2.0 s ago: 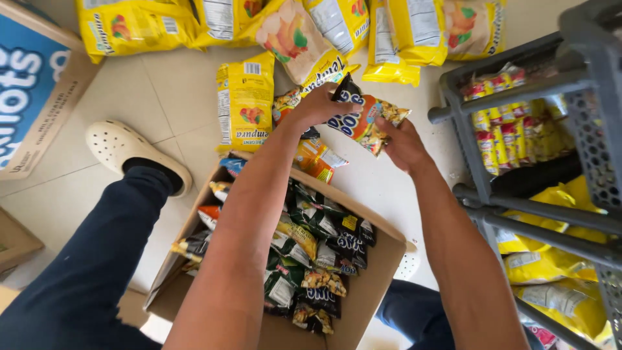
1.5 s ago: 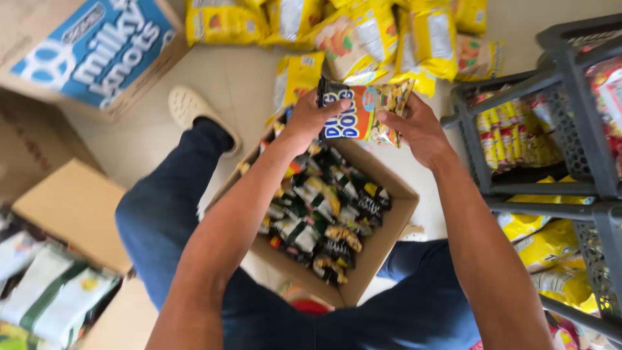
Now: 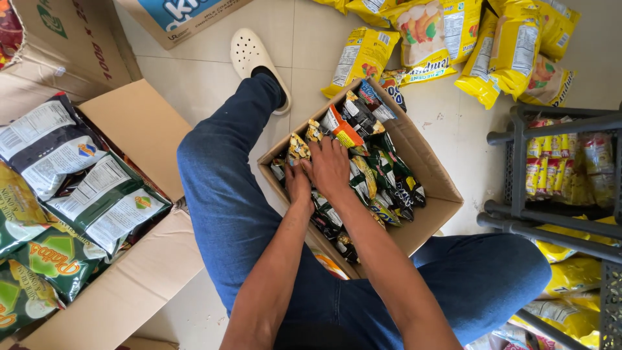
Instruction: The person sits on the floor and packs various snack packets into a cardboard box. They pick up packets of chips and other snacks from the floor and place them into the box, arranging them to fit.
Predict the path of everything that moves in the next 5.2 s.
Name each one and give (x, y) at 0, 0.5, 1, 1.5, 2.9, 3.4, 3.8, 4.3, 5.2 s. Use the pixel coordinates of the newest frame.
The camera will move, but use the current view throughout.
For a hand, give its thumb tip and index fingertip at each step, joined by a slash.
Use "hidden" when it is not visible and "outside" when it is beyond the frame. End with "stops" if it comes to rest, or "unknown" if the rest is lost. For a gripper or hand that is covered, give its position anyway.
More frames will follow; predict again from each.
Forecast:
black and orange Ding Dong packet: (297, 151) (311, 157) (330, 157) (346, 163) (295, 156) stops
orange Ding Dong packet: (412, 124) (412, 124) (412, 124) (412, 124) (443, 138) (511, 142) (488, 153) (340, 159) (286, 167)
left hand: (295, 162)/(289, 160) (298, 160)/(286, 158) (312, 158)/(301, 159) (321, 167)/(307, 155) (425, 133)/(446, 113) (469, 146)/(489, 122) (449, 172)/(458, 132) (309, 128)/(303, 131) (301, 129)/(300, 127)
right hand: (304, 161)/(311, 143) (318, 162)/(329, 142) (336, 169)/(339, 155) (358, 164)/(360, 156) (439, 151)/(441, 146) (504, 139)/(505, 132) (460, 166)/(459, 139) (338, 170)/(339, 152) (288, 174)/(298, 149)

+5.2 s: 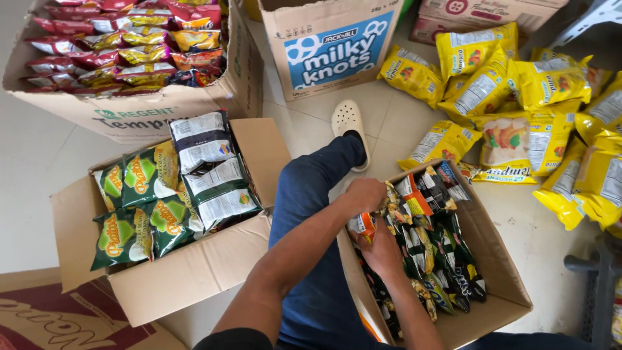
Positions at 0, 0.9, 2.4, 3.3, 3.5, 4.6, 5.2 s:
orange Ding Dong packet: (363, 227) (361, 235) (353, 235) stops
black-topped Ding Dong packet: (466, 172) (466, 172) (466, 172) (466, 172) (466, 172) (466, 172) (459, 190)
left hand: (377, 199)/(376, 197) (378, 205)/(380, 193) (409, 265)/(398, 245) (387, 265)/(381, 242) (389, 265)/(383, 239) (495, 202)/(495, 201) (460, 211)/(449, 202)
right hand: (357, 235)/(372, 215) (367, 239)/(371, 233) (356, 258)/(354, 247) (353, 271)/(351, 263) (353, 274)/(351, 263) (549, 225)/(542, 220) (468, 209)/(480, 213)

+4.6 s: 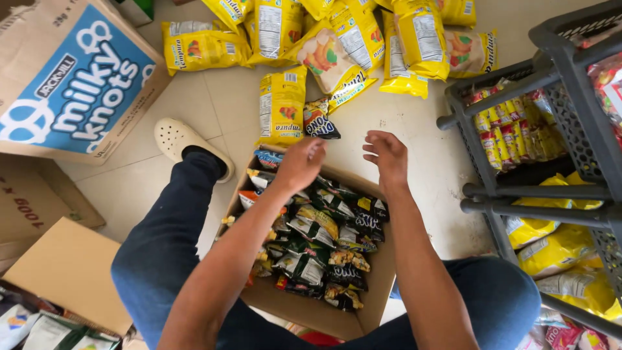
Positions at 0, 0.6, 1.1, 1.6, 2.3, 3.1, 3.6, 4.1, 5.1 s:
black-topped Ding Dong packet: (319, 121) (321, 124) (335, 124) (360, 155) (313, 272) (297, 273) (294, 271) (312, 251) (312, 251)
open cardboard box of small snacks: (311, 241) (311, 241) (311, 241) (311, 241) (311, 241) (311, 241) (311, 241) (316, 231) (350, 212)
left hand: (323, 149)/(325, 145) (327, 152)/(316, 147) (338, 142)/(323, 100) (347, 175)/(347, 148) (294, 291)/(307, 272) (282, 288)/(280, 287) (268, 303)/(279, 275) (276, 276)/(278, 273) (309, 263)/(323, 252)
right hand: (377, 137)/(371, 134) (333, 144)/(345, 139) (342, 120)/(340, 124) (364, 184)/(386, 135) (308, 301)/(307, 260) (306, 295)/(296, 274) (310, 278)/(300, 259) (309, 335)/(315, 313) (341, 295)/(338, 296)

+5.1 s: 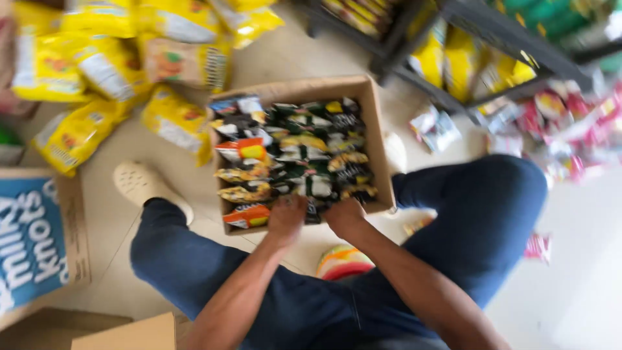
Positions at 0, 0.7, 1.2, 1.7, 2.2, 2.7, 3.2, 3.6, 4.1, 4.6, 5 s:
orange Ding Dong packet: (418, 226) (418, 226) (418, 226) (431, 244) (466, 133) (383, 87) (344, 174) (335, 172) (334, 175) (326, 177) (311, 187)
open cardboard box of small snacks: (299, 154) (322, 124) (380, 154) (337, 152) (318, 142) stops
left hand: (296, 215)/(300, 199) (379, 216)/(380, 181) (480, 184)/(483, 175) (471, 184)/(463, 184) (526, 158)/(520, 134) (401, 110)/(386, 62) (330, 164)/(324, 168) (319, 187)/(319, 177) (312, 185)/(311, 184) (308, 183)/(305, 179) (226, 136)/(224, 143)
right hand: (336, 221)/(337, 223) (389, 296)/(374, 271) (580, 250)/(580, 238) (470, 248)/(469, 250) (529, 158)/(554, 143) (415, 121)/(432, 94) (335, 192)/(329, 161) (332, 189)/(329, 167) (330, 195)/(325, 165) (327, 181)/(319, 170) (257, 151)/(248, 140)

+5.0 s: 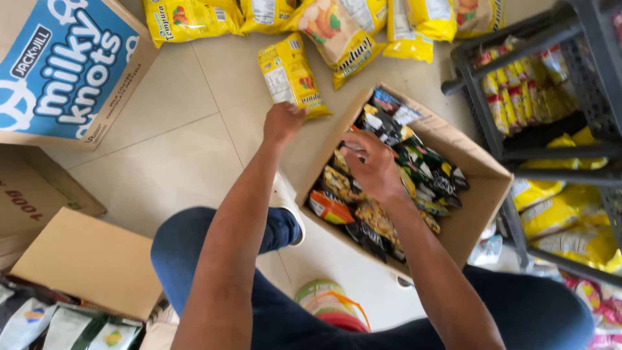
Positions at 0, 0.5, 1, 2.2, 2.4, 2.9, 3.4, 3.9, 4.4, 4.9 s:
yellow Tempura snack bag: (293, 78) (288, 78) (286, 68) (398, 161) (400, 159) (390, 148) (383, 159) (355, 155) stops
yellow Tempura bag with shrimp picture: (335, 35) (335, 35) (335, 35) (335, 35) (335, 35) (335, 35) (335, 35) (335, 35) (293, 45) (333, 10)
left hand: (306, 111)/(297, 115) (280, 96)/(259, 109) (281, 83)/(286, 83) (390, 158)/(376, 139) (391, 176)/(383, 146) (369, 184)/(376, 163) (391, 158)/(387, 160) (298, 57)/(286, 63) (298, 53)/(293, 62) (328, 13)/(320, 1)
right hand: (346, 152)/(343, 137) (294, 79)/(320, 68) (285, 80)/(287, 74) (405, 160)/(396, 160) (398, 161)/(391, 157) (385, 152)/(416, 133) (401, 136)/(416, 119) (332, 37)/(336, 7) (302, 53)/(315, 22) (339, 20)/outside

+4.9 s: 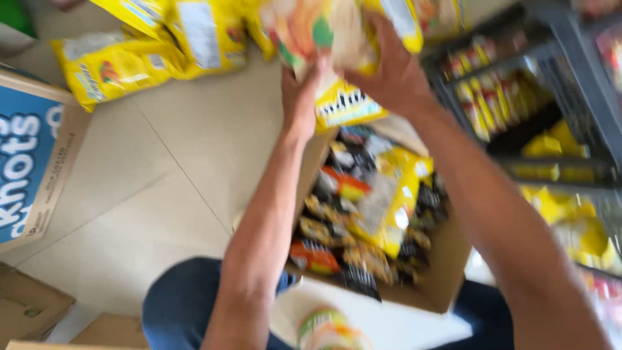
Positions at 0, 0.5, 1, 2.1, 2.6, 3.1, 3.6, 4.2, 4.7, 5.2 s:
yellow Tempura bag with shrimp picture: (326, 53) (480, 214) (430, 217) (420, 211) (418, 218) (406, 223) stops
small light blue and silver packet: (504, 250) (504, 250) (504, 250) (504, 250) (504, 250) (504, 250) (504, 250) (488, 237) (512, 323) (384, 322)
left hand: (322, 62)/(306, 42) (479, 244)/(455, 189) (416, 225)/(415, 200) (399, 241)/(388, 210) (389, 255)/(384, 249) (438, 265)/(437, 254) (501, 291)/(497, 273) (483, 266)/(461, 227) (472, 304)/(479, 286) (359, 306)/(356, 306)
right hand: (340, 71)/(370, 17) (483, 234)/(518, 207) (429, 239)/(469, 213) (401, 217)/(406, 194) (405, 217)/(403, 199) (460, 240)/(461, 232) (488, 260)/(487, 258) (491, 235)/(484, 230) (490, 317)/(525, 292) (385, 318)/(383, 315)

